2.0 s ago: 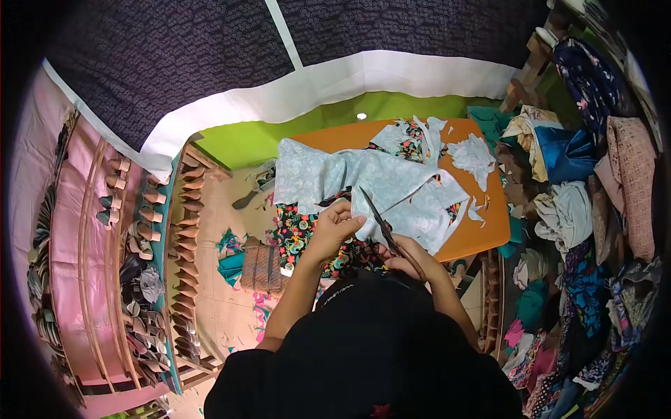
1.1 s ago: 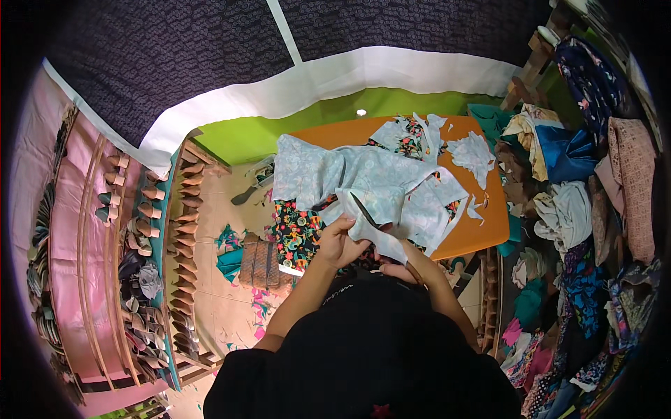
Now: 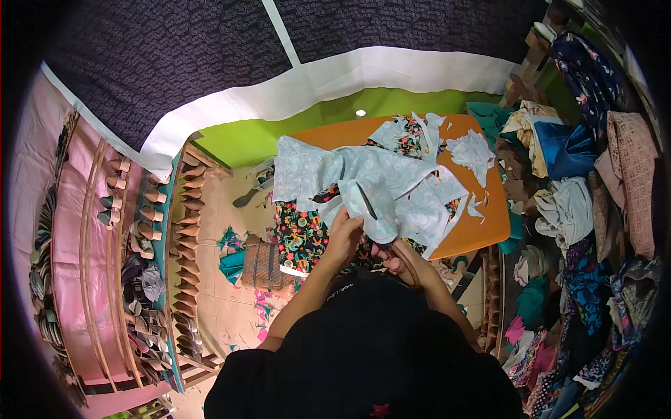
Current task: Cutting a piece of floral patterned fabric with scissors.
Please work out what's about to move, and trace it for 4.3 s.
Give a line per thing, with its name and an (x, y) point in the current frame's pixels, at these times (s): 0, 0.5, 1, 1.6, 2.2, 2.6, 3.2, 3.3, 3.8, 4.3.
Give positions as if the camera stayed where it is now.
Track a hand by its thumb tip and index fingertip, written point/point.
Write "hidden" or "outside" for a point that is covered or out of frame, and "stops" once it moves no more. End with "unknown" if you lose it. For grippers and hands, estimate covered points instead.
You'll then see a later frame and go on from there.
large dark metal scissors: (376, 220) (378, 218) (378, 235) (379, 237) (375, 214) stops
left hand: (358, 217)/(367, 201) (360, 207)/(356, 207) (349, 203)/(344, 206) (352, 203)/(348, 205) (358, 209)/(354, 210) (360, 208)/(356, 211) (357, 208)/(352, 211) (358, 207)/(353, 212) (361, 209)/(356, 213) (362, 211)/(358, 213)
right hand: (394, 265)/(377, 252) (394, 259)/(379, 252) (397, 259)/(385, 260) (377, 259)/(388, 258) (383, 255)/(387, 261) (390, 258)/(383, 257) (390, 261)/(385, 259) (383, 257)/(384, 259) (390, 251)/(377, 256) (392, 257)/(382, 255)

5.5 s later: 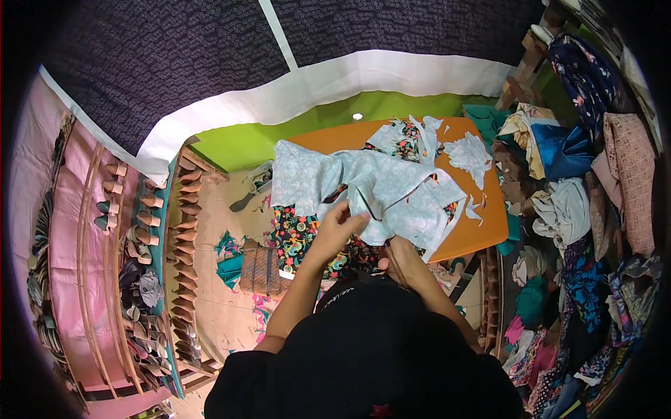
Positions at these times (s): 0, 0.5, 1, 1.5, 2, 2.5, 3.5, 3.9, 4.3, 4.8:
left hand: (368, 212)/(364, 211) (361, 207)/(350, 214) (363, 213)/(357, 202) (367, 213)/(363, 204) (372, 215)/(366, 207) (369, 219)/(364, 215) (366, 205)/(364, 211) (369, 207)/(364, 218) (369, 212)/(368, 216) (370, 211)/(369, 214)
right hand: (376, 256)/(386, 248) (404, 249)/(377, 259) (397, 255)/(380, 258) (403, 260)/(385, 260) (388, 252)/(385, 261) (385, 254)/(389, 258) (399, 251)/(380, 253) (404, 256)/(379, 250) (396, 245)/(385, 257) (387, 249)/(380, 255)

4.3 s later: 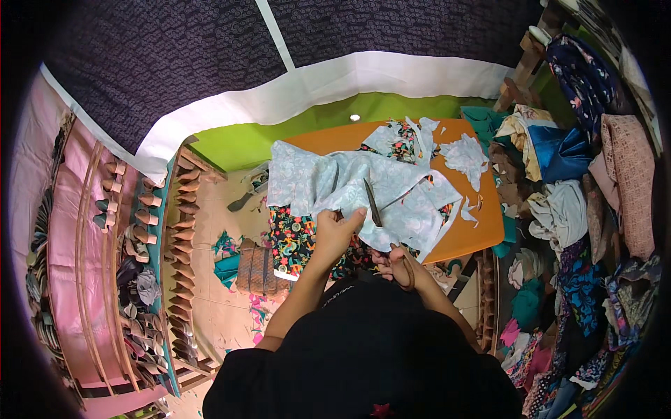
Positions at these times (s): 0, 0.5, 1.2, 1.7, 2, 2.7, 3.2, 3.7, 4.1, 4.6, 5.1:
left hand: (362, 213)/(361, 216) (363, 212)/(362, 215) (360, 214)/(357, 215) (364, 215)/(363, 212) (362, 217)/(359, 212) (358, 210)/(355, 207) (357, 212)/(353, 208) (360, 215)/(356, 206) (360, 218)/(354, 213) (361, 224)/(354, 218) (365, 229)/(360, 216)

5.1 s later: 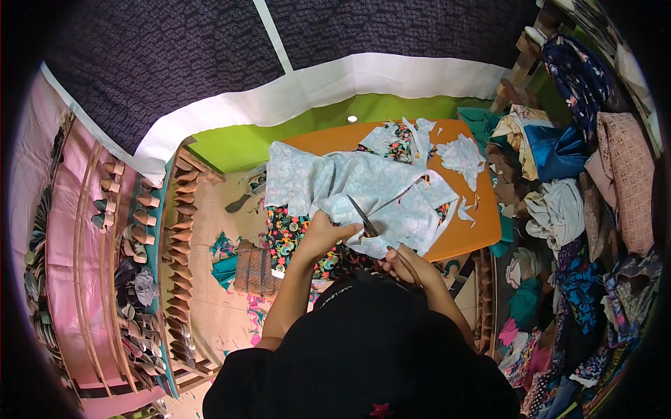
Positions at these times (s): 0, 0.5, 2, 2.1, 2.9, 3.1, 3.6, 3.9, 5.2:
small pale fabric cutout: hidden hidden hidden hidden hidden hidden hidden (355, 216) (350, 200)
left hand: (362, 228)/(357, 215) (362, 231)/(358, 218) (355, 215)/(355, 218) (356, 215)/(356, 218) (355, 218)/(351, 222) (354, 222)/(351, 224) (354, 222)/(348, 218) (350, 221)/(348, 230) (354, 204)/(351, 204)
right hand: (381, 252)/(380, 260) (382, 248)/(386, 261) (401, 252)/(388, 261) (401, 251)/(388, 261) (399, 249)/(393, 262) (397, 254)/(399, 262) (396, 250)/(401, 263) (400, 241)/(396, 258) (395, 246)/(383, 258)

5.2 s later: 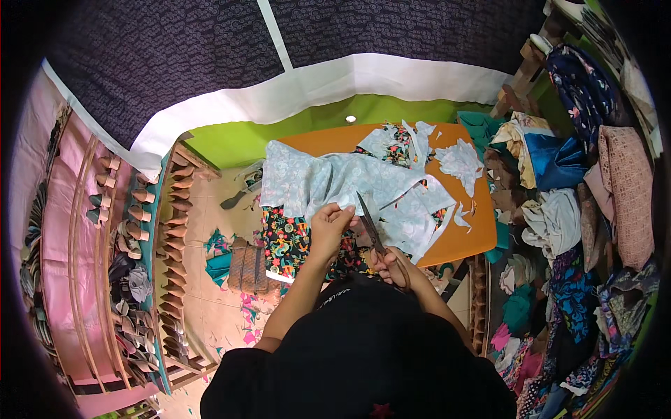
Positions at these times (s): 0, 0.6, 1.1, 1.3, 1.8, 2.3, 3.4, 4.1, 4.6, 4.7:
right hand: (391, 253)/(379, 263) (391, 256)/(379, 260) (377, 247)/(384, 261) (378, 253)/(385, 264) (390, 252)/(382, 260) (394, 256)/(380, 259) (395, 257)/(383, 260) (403, 260)/(382, 259) (378, 258)/(386, 260) (383, 257)/(380, 258)

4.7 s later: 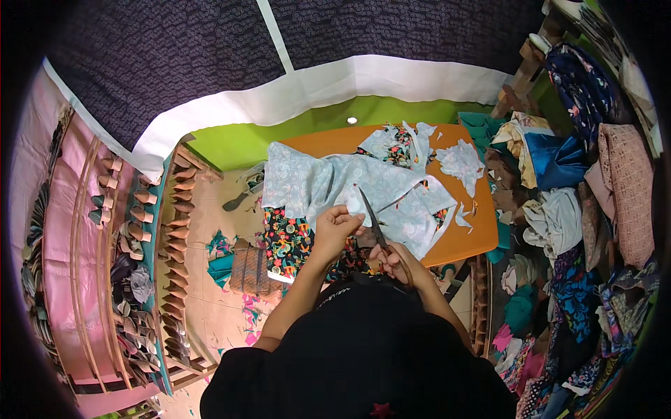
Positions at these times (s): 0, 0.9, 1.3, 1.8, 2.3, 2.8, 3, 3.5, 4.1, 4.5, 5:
right hand: (383, 257)/(380, 259) (388, 240)/(380, 255) (404, 259)/(374, 256) (400, 254)/(377, 256) (406, 255)/(379, 256) (392, 251)/(381, 256) (384, 249)/(381, 258) (380, 254)/(386, 256) (383, 248)/(386, 260) (381, 250)/(386, 261) (389, 260)/(386, 262)

